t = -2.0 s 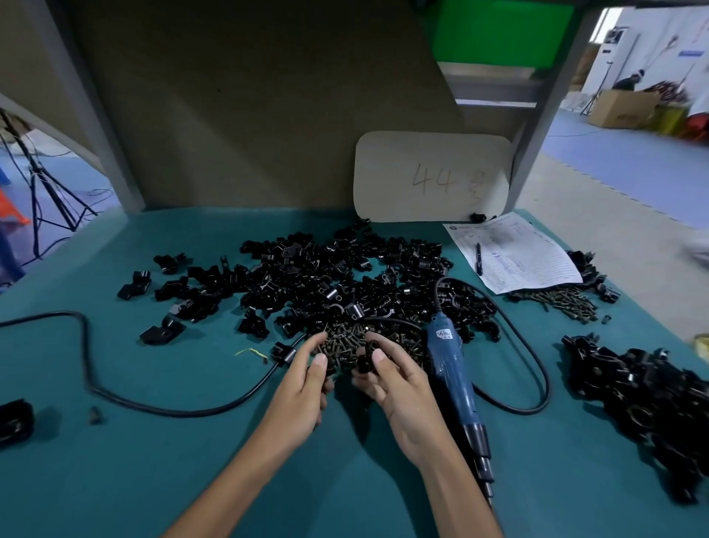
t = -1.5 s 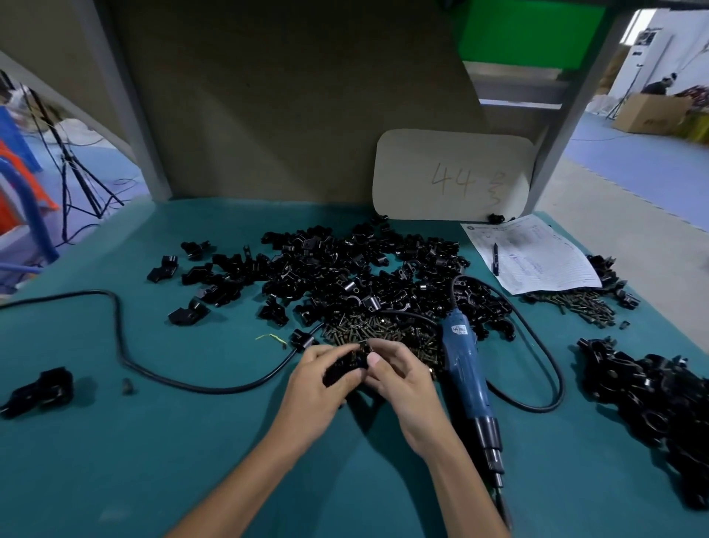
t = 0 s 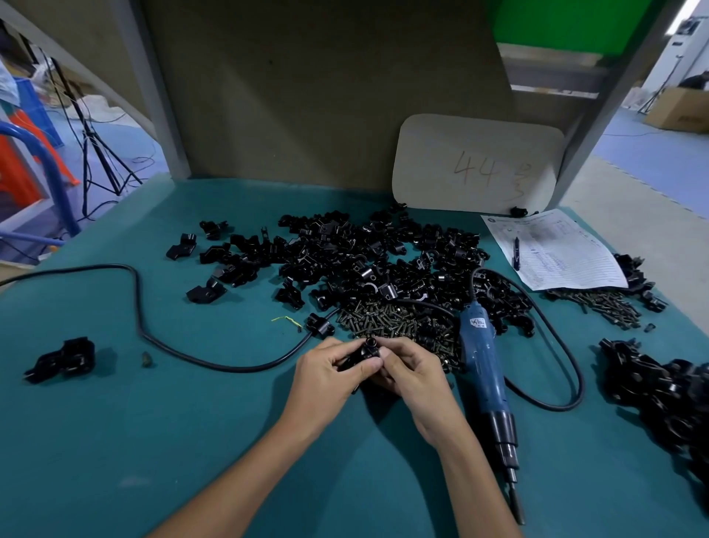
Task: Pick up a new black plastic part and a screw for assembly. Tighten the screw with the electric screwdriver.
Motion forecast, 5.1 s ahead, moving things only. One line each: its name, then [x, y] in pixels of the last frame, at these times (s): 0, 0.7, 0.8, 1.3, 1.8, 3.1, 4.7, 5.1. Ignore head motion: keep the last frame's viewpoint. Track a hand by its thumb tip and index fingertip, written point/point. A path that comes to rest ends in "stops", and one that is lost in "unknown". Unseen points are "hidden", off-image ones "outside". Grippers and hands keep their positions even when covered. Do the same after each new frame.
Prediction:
blue electric screwdriver: [489, 380] [489, 380] [489, 380] [489, 380] [489, 380] [489, 380] hidden [487, 333]
black plastic clamp: [359, 354] [345, 351] [347, 350] [356, 350] [357, 352] [357, 354] [364, 362] [366, 366]
left hand: [380, 358]/[365, 333] [365, 347]/[350, 328] [367, 349]/[353, 328] [371, 353]/[358, 331] [375, 356]/[362, 331] [375, 356]/[363, 332] [382, 368]/[367, 341] [384, 371]/[379, 346]
right hand: [381, 352]/[371, 343] [384, 303]/[384, 306] [386, 309]/[390, 312] [382, 338]/[379, 338] [377, 339]/[381, 354] [376, 337]/[388, 364] unknown

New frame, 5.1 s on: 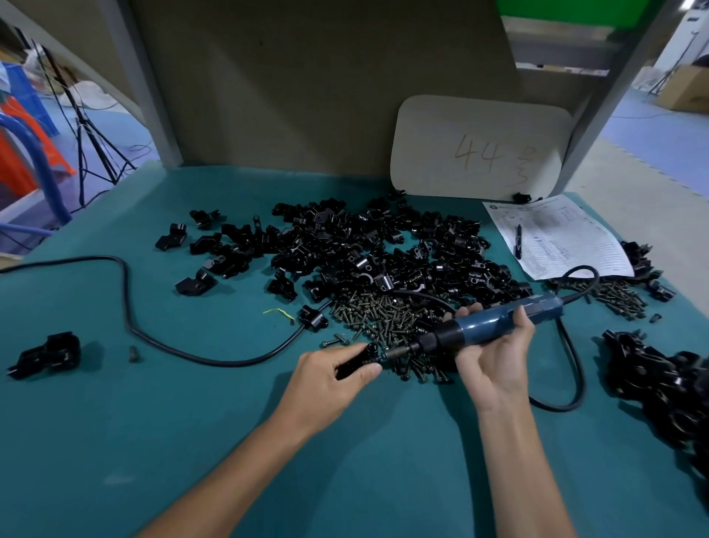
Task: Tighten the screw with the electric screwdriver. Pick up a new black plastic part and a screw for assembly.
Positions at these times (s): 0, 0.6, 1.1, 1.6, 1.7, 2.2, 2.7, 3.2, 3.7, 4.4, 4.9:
blue electric screwdriver: [485, 326] [486, 328] [484, 330] [482, 331] [482, 331] [479, 330] [489, 322] [518, 346] [510, 375] stops
black plastic clamp: [359, 361] [366, 362] [367, 359] [367, 360] [367, 360] [362, 363] [359, 362] [312, 353] [324, 341] [342, 355] [348, 360]
left hand: [378, 366]/[373, 340] [380, 367]/[374, 339] [378, 367]/[373, 339] [380, 368]/[374, 339] [380, 368]/[374, 338] [381, 372]/[371, 341] [377, 364]/[372, 345] [339, 328]/[331, 336] [343, 333]/[344, 335] [358, 355]/[358, 335] [360, 363]/[361, 340]
right hand: [516, 305]/[491, 303] [514, 304]/[488, 304] [510, 306]/[489, 306] [508, 306]/[484, 306] [509, 306]/[484, 306] [508, 306]/[475, 305] [524, 300]/[483, 294] [500, 361]/[537, 345] [376, 357]/[360, 344] [370, 339]/[354, 340] [360, 343]/[372, 364]

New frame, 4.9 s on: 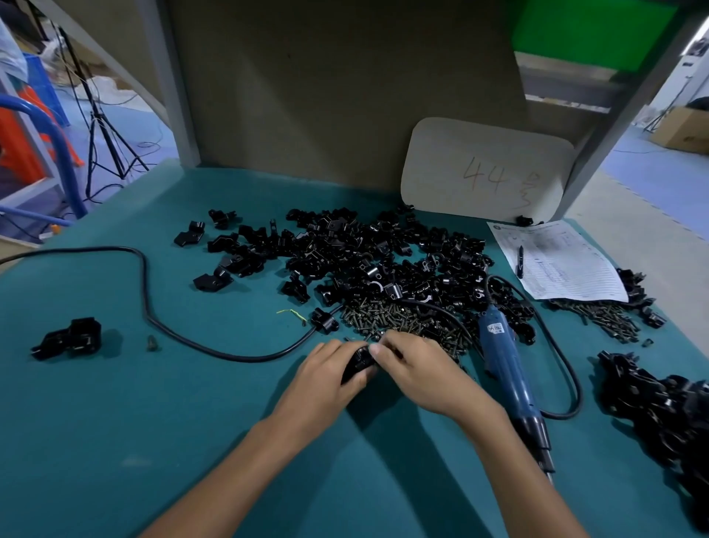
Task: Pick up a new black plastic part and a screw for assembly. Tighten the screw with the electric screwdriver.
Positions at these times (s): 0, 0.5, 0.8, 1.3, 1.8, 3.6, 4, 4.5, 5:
blue electric screwdriver: [513, 383] [513, 383] [513, 383] [530, 366] [493, 345] hidden [476, 360] [493, 362] [511, 365]
black plastic clamp: [359, 362] [367, 370] [369, 372] [371, 377] [370, 380] [361, 392] [359, 394] [357, 392] [357, 365]
left hand: [370, 366]/[371, 345] [380, 377]/[378, 352] [383, 380]/[377, 357] [387, 382]/[366, 375] [385, 386]/[364, 378] [371, 395]/[347, 396] [369, 394]/[346, 395] [367, 393]/[344, 395] [389, 369]/[356, 372]
right hand: [372, 346]/[383, 367] [373, 351]/[400, 382] [382, 353]/[401, 388] [511, 348]/[512, 350] [515, 308]/[498, 323] unknown

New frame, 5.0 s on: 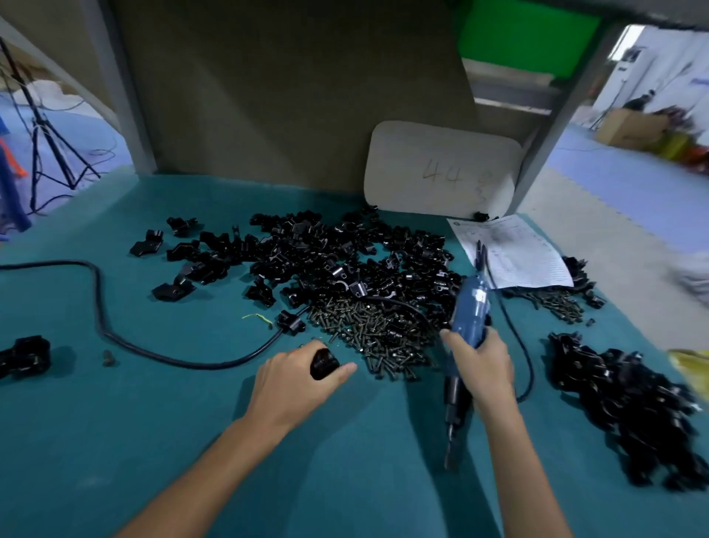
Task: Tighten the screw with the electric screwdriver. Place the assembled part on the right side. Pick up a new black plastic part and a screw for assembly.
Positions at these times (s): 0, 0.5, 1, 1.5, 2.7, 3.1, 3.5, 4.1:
black plastic clamp: [323, 363] [416, 345] [620, 345] hidden hidden hidden hidden hidden
black plastic clamp part: [173, 289] [173, 289] [173, 289] hidden [319, 347] stops
black plastic clamp half: hidden hidden hidden [400, 290] [369, 348] [361, 345] [346, 345] [339, 342]
left hand: [354, 364]/[324, 369] [421, 363]/[418, 341] [312, 317]/[312, 304] [215, 287]/[194, 262] [321, 328]/[329, 313] [345, 349]/[347, 329] [344, 350]/[340, 324] [343, 349]/[337, 323]
right hand: [443, 329]/[456, 337] [412, 340]/[411, 315] [612, 344]/[625, 328] [397, 294]/[392, 279] [374, 331]/[361, 318] [366, 350]/[359, 329] [350, 351]/[346, 331] [347, 348]/[345, 342]

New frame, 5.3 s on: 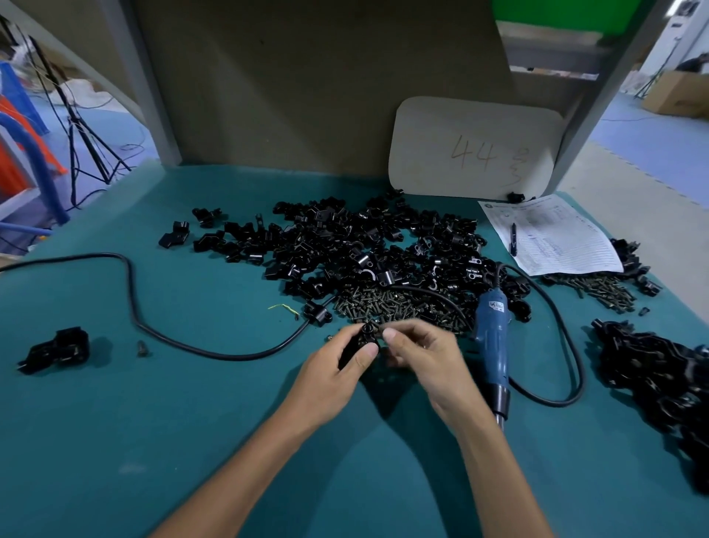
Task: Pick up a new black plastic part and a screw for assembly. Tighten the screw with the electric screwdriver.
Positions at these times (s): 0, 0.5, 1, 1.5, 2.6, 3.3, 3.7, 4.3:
blue electric screwdriver: [494, 355] [494, 355] [494, 355] [494, 355] [494, 355] [498, 361] [507, 316] [506, 319]
black plastic clamp part: [359, 342] [357, 342] [362, 342] [363, 342] [365, 342] [370, 348] [375, 350] [381, 356]
black plastic clamp half: [370, 334] [363, 337] [369, 335] [370, 336] [372, 336] [375, 344] [380, 345] [387, 352]
left hand: [375, 343]/[370, 325] [373, 342]/[368, 322] [373, 342]/[371, 323] [374, 344]/[371, 324] [374, 346]/[374, 327] [379, 353]/[374, 329] [386, 357]/[380, 335] [390, 361]/[384, 347]
right hand: [383, 332]/[379, 328] [394, 287]/[396, 290] [388, 334]/[386, 332] [384, 335]/[377, 335] [379, 324]/[383, 341] [479, 338]/[494, 335] [535, 286]/[505, 293] [534, 299]/[503, 301]

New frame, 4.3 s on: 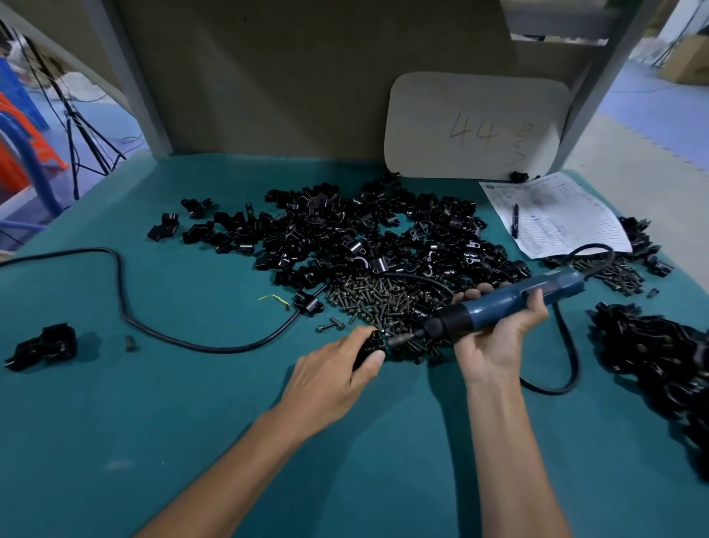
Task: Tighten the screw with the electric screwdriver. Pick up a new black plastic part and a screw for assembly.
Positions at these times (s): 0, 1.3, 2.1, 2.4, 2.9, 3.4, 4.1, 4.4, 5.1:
blue electric screwdriver: [501, 305] [491, 312] [489, 312] [489, 308] [523, 349] [505, 351] stops
black plastic clamp part: [371, 346] [369, 349] [372, 351] [366, 348] [326, 323] [338, 336] [334, 346] stops
black plastic clamp half: [377, 342] [375, 345] [376, 347] [371, 344] [335, 324] [345, 333] stops
left hand: [379, 351]/[375, 336] [379, 354]/[374, 338] [383, 362]/[371, 340] [383, 359]/[370, 339] [338, 315]/[340, 319] [368, 352]/[363, 324] [362, 349]/[350, 325] [358, 351]/[350, 328] [353, 342]/[343, 334]
right hand: [531, 283]/[498, 286] [507, 286]/[490, 291] [508, 284]/[489, 287] [512, 278]/[490, 281] [493, 333]/[522, 332] [363, 324]/[339, 309] [344, 315]/[355, 334] [349, 325]/[357, 343] [393, 332]/[392, 327]

